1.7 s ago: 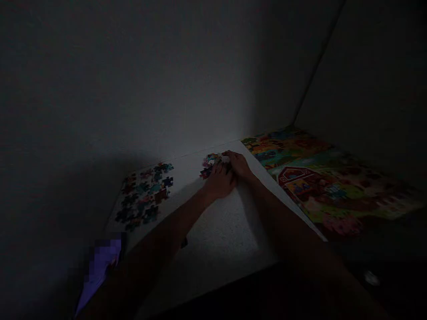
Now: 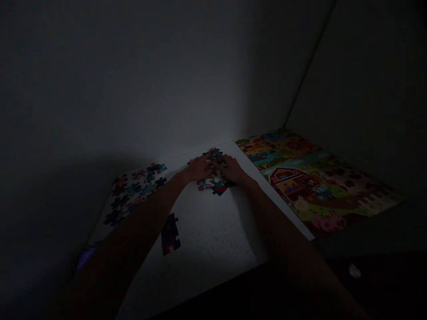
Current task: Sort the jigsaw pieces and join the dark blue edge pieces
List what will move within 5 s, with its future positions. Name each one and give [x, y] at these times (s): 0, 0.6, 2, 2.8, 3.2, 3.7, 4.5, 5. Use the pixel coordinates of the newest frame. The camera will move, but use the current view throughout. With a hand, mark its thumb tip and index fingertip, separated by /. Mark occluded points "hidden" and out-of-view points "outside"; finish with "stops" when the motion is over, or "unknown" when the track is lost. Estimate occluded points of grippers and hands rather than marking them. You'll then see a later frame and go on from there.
pile of colourful jigsaw pieces: [214, 173] [211, 171] [207, 168] [207, 164] [204, 166] [202, 170] [208, 167] [205, 167]
left hand: [214, 168]/[218, 162] [208, 163]/[208, 155] [199, 176]/[200, 167] [216, 167]/[217, 159] [193, 184]/[184, 175] [206, 196]/[208, 185] [207, 161]/[210, 153] [196, 174]/[196, 167]

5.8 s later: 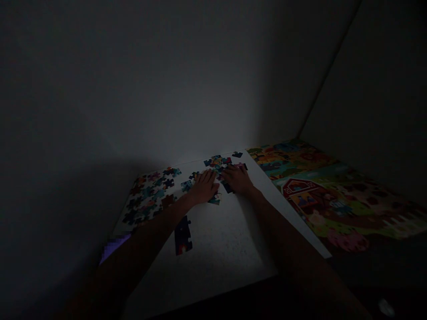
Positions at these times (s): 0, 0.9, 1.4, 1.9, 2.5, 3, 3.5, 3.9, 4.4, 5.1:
left hand: [216, 185]/[215, 174] [207, 178]/[206, 170] [210, 172]/[211, 164] [210, 176]/[202, 167] [206, 176]/[203, 168] [208, 185]/[198, 176] [222, 174]/[225, 167] [203, 176]/[206, 169] [212, 187]/[210, 177] [193, 176]/[195, 171]
right hand: [223, 174]/[221, 173] [221, 175]/[226, 167] [227, 173]/[227, 169] [212, 194]/[216, 175] [213, 181]/[215, 173] [218, 176]/[220, 169] [220, 184]/[229, 170] [216, 185]/[226, 171] [220, 171]/[221, 167] [224, 177]/[223, 171]

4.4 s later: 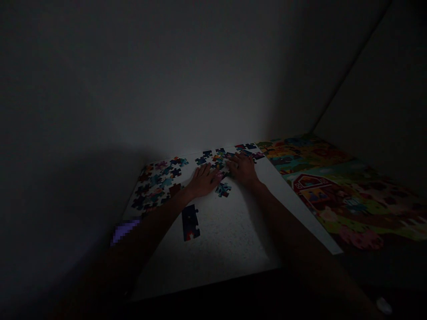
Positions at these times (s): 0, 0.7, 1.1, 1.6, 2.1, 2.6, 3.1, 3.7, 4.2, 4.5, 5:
dark blue joined jigsaw section: [191, 223] [191, 223] [191, 222] [190, 222] [198, 208] [201, 210] [199, 210] [199, 210] [199, 212] stops
dark blue and red edge piece: hidden hidden hidden hidden hidden hidden hidden [239, 168] [240, 171] [233, 170] [206, 238]
orange and blue jigsaw piece: hidden hidden [242, 169] [246, 178] [247, 176] [246, 182] stops
light teal jigsaw piece: hidden hidden [198, 180] [198, 180] [198, 180] [197, 180] [191, 187] stops
pile of colourful jigsaw pieces: [223, 164] [220, 164] [214, 163] stops
left hand: [219, 178]/[217, 168] [200, 166]/[202, 162] [188, 215]/[195, 201] [182, 248]/[189, 228] [192, 212]/[194, 199] [193, 212]/[196, 200] [194, 211]/[195, 201] [195, 211]/[195, 201] [190, 218]/[196, 209] stops
right hand: [228, 163]/[229, 159] [232, 169]/[231, 163] [231, 185]/[234, 174] [233, 198]/[231, 191] [227, 185]/[228, 185] [199, 190]/[197, 183] [246, 164]/[240, 160] [248, 165]/[241, 163] [239, 176]/[240, 167] [229, 172]/[233, 169] [203, 234]/[205, 233]

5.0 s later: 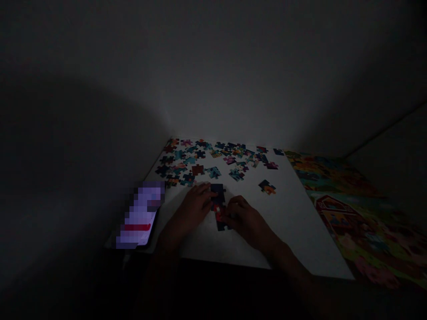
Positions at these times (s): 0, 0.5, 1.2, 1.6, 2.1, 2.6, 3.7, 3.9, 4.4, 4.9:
left hand: [209, 201]/[217, 195] [210, 201]/[217, 195] [215, 207]/[218, 196] [216, 206]/[220, 198] [218, 208]/[219, 191] [217, 205]/[218, 190] [214, 204]/[216, 193] [213, 204]/[215, 193] [211, 202]/[214, 193] [210, 200]/[214, 192]
right hand: [222, 217]/[223, 216] [223, 215]/[220, 215] [236, 224]/[228, 222] [240, 231]/[231, 226] [246, 233]/[232, 227] [265, 184]/[264, 192] [272, 165]/[271, 162] [264, 161]/[264, 151] [272, 155]/[268, 156] [275, 157]/[272, 156]

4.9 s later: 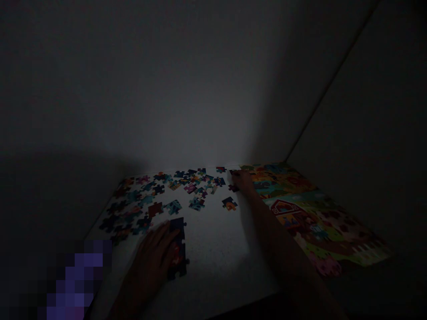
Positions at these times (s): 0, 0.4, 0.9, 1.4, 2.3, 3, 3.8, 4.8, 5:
red and teal edge piece: [221, 169] [221, 169] [221, 169] [221, 169] [228, 171] [205, 245] [203, 244] [201, 226] [201, 226]
dark blue and teal edge piece: [234, 172] [234, 173] [234, 174] [234, 171] hidden [240, 179] stops
right hand: [234, 175]/[232, 174] [235, 175]/[232, 174] [236, 174]/[233, 174] [230, 172]/[228, 170] [225, 175]/[226, 171] [204, 245]/[207, 232] [205, 255]/[204, 234] [228, 205]/[226, 199] [216, 204]/[212, 198]

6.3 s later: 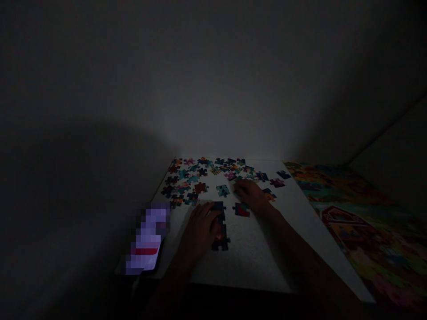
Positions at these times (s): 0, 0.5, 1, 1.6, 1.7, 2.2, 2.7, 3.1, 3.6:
right hand: [238, 189]/[232, 187] [267, 181]/[262, 176] [241, 183]/[242, 178] [242, 185]/[242, 183] [242, 185]/[242, 183] [242, 185]/[243, 184] [234, 178]/[233, 173] [229, 169]/[226, 169] [251, 167]/[245, 164]

